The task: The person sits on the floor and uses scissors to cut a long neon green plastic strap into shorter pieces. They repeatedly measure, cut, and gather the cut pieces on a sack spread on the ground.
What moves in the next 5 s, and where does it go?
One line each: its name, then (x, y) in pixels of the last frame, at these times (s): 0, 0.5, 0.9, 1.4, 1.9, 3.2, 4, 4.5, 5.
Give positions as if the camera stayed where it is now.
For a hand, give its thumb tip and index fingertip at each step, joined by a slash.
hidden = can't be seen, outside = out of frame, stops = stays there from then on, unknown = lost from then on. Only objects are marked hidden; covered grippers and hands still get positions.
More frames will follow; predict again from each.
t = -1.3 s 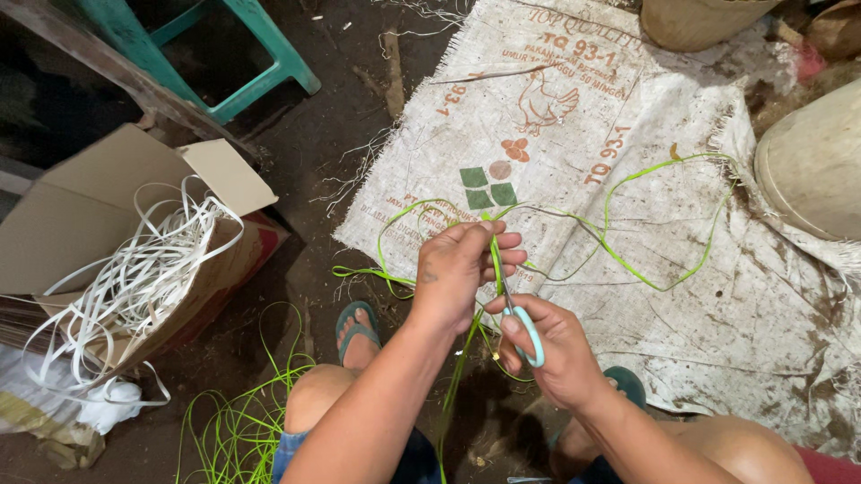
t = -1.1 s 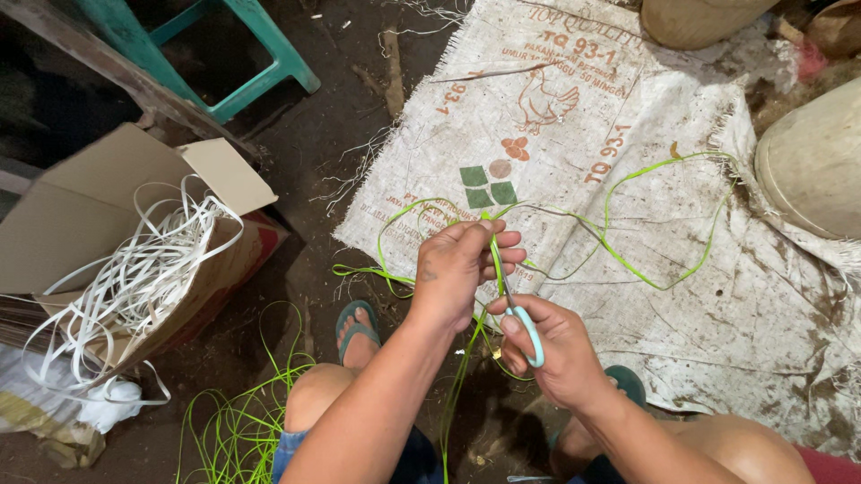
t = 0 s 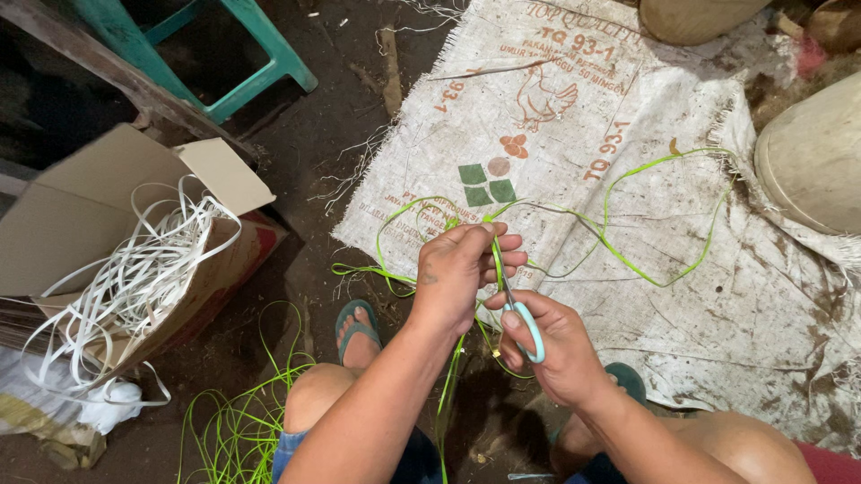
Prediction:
left hand: (487, 228)/(505, 229) (484, 222)/(501, 225) (486, 224)/(504, 225) (481, 218)/(500, 220) (487, 225)/(505, 228) (475, 215)/(492, 216) (477, 215)/(497, 218) (482, 220)/(500, 221) (477, 215)/(492, 216)

